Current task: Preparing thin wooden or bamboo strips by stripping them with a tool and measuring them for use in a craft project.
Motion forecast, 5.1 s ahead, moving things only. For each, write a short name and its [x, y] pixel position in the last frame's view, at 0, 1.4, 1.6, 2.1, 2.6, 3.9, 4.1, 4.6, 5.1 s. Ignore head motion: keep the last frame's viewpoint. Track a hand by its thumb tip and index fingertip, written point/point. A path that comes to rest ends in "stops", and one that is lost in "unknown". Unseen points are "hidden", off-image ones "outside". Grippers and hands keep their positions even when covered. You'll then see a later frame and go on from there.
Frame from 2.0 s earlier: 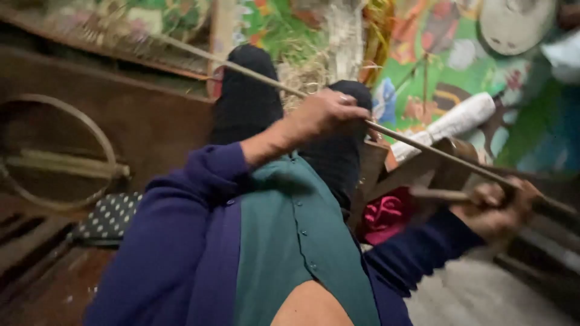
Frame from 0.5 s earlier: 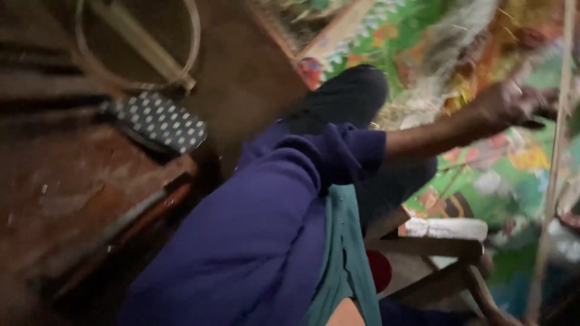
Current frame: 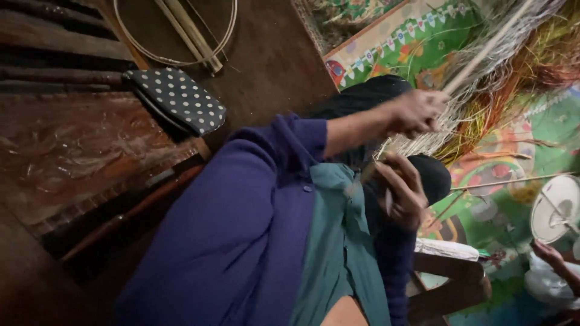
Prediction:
thin bamboo strip: [449, 91] [369, 83] [370, 93] [384, 82] [394, 74] [399, 71] [406, 78] [450, 123] [439, 130]
curved knife with wooden handle: [385, 186] [327, 164] stops
left hand: [445, 108]/[453, 107] [389, 72]/[398, 73] [389, 78]/[399, 76] [391, 80]/[401, 77] [394, 74]/[399, 76] [312, 129]/[320, 122] [317, 135]/[325, 124] [329, 142]/[342, 135] [311, 134]/[326, 128]
right hand: [387, 176]/[380, 167] [313, 131]/[359, 88] [312, 138]/[362, 95] [304, 137]/[370, 85] [311, 132]/[371, 78] [314, 131]/[371, 73] [317, 136]/[379, 77] [417, 126]/[454, 114] [391, 129]/[433, 115]

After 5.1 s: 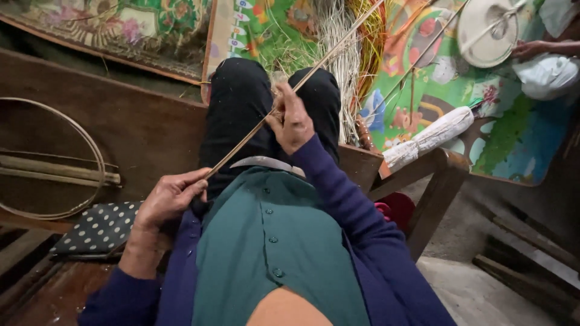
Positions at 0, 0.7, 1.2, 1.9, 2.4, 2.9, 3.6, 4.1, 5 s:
thin bamboo strip: [299, 86] [310, 98] [318, 97] [303, 115] [293, 117] [290, 119] [301, 113] [291, 110] [290, 112]
left hand: [205, 184]/[213, 168] [183, 198]/[196, 184] [213, 176]/[218, 166] [251, 153]/[257, 143] [217, 161]/[225, 152] [192, 161]/[200, 152] [264, 122]/[267, 116] [208, 125]/[210, 120] [207, 124]/[211, 120]
right hand: [267, 118]/[281, 81] [262, 133]/[314, 69] [258, 140]/[311, 77] [263, 145]/[321, 85] [300, 113]/[325, 86] [296, 115]/[364, 78] [306, 109]/[365, 81] [333, 100]/[350, 84] [339, 101]/[381, 78]

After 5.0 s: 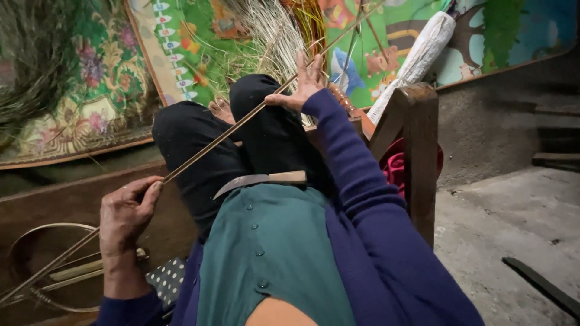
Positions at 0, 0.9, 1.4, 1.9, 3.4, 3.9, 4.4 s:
thin bamboo strip: [227, 134] [249, 86] [243, 104] [246, 113] [250, 116] [258, 105] [247, 99]
left hand: [156, 186]/[159, 180] [123, 141]/[121, 136] [243, 104]/[246, 102] [244, 117]/[245, 114] [243, 106]/[244, 97] [254, 108]/[262, 111] [253, 98]/[255, 103]
right hand: [268, 99]/[302, 51] [278, 75]/[279, 62] [239, 124]/[240, 98] [248, 123]/[238, 101] [248, 127]/[233, 120] [255, 122]/[241, 107] [259, 156]/[249, 156]

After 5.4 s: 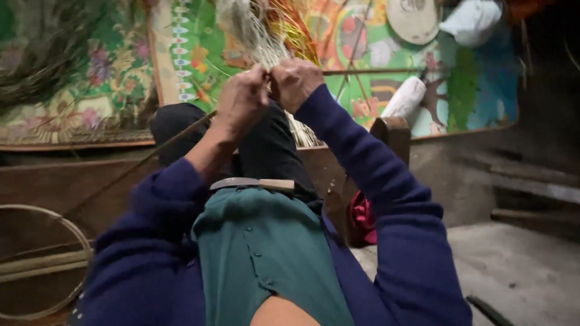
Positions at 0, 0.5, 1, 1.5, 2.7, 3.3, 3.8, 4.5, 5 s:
thin bamboo strip: [270, 74] [267, 44] [302, 147] [401, 93] [264, 20] [272, 72] [237, 114] [229, 108] [197, 86]
pale bamboo strip piece: hidden hidden hidden [74, 109] outside outside [101, 185] [109, 146] [109, 146]
curved knife with wooden handle: [254, 183] [254, 183] [254, 183] [254, 183] [254, 183] [254, 183] [254, 183] [254, 183] [249, 172]
left hand: [263, 79]/[261, 82] [259, 49]/[264, 58] [291, 171]/[282, 160] [263, 143]/[259, 146] outside outside outside [194, 167]/[201, 163] [190, 152]/[197, 145]
right hand: [272, 79]/[282, 82] [270, 46]/[278, 57] [300, 158]/[313, 168] [275, 138]/[273, 146] [410, 32]/[378, 46] [412, 37]/[396, 27] [356, 32]/[349, 40] [308, 64]/[301, 42] [246, 172]/[243, 164]

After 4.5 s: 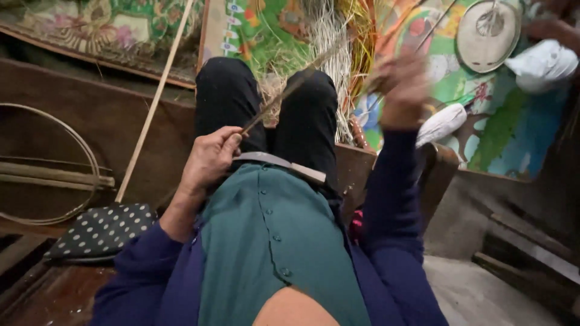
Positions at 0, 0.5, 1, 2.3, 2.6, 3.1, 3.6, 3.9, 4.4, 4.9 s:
thin bamboo strip: [295, 86] [266, 50] [306, 32] [261, 114] [238, 70] [248, 113] [241, 123] [243, 130] [205, 115] [260, 79]
curved knife with wooden handle: [281, 163] [281, 153] [299, 110] [327, 89] [330, 100] [271, 129] [286, 109] [311, 89] [328, 90] [266, 128]
left hand: [239, 136]/[246, 133] [235, 116]/[244, 111] [256, 100]/[262, 95] [210, 166]/[218, 160] [202, 145]/[209, 140] [236, 130]/[238, 122] [234, 135]/[237, 126] [229, 148]/[233, 140] [196, 150]/[200, 143] [237, 123]/[240, 117]
right hand: [397, 70]/[399, 43] [278, 152]/[277, 142] [287, 109]/[281, 96] [320, 63]/[319, 67] [320, 64]/[315, 74] [256, 113]/[254, 115] [273, 86]/[270, 86] [298, 62]/[295, 63] [321, 44]/[318, 62] [253, 119]/[243, 103]

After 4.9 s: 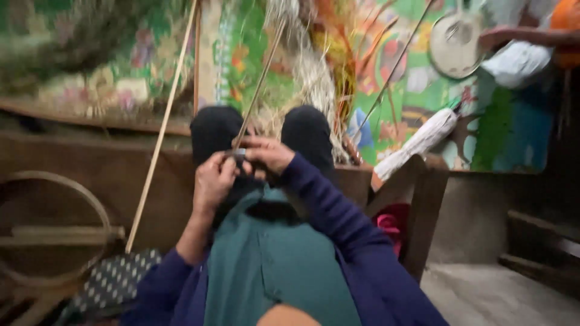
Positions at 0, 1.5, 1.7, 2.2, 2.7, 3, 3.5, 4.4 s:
thin bamboo strip: [246, 122] [240, 148] [239, 157] [235, 172] [194, 210] [34, 153] [241, 127] [267, 113]
curved knife with wooden handle: [258, 165] [259, 178] [264, 166] [274, 153] [325, 112] [316, 139] [276, 145] [271, 164]
left hand: [231, 164]/[234, 159] [230, 173]/[233, 164] [235, 177]/[236, 166] [231, 187]/[231, 175] [204, 202]/[204, 194] [58, 193]/[58, 156] [244, 132]/[241, 135] [240, 164]/[243, 162]
right hand: [245, 159]/[234, 146] [239, 160]/[231, 155] [247, 150]/[245, 150] [257, 132]/[254, 131] [317, 84]/[324, 86] [306, 106]/[297, 100] [266, 117]/[264, 116] [252, 147]/[252, 149]

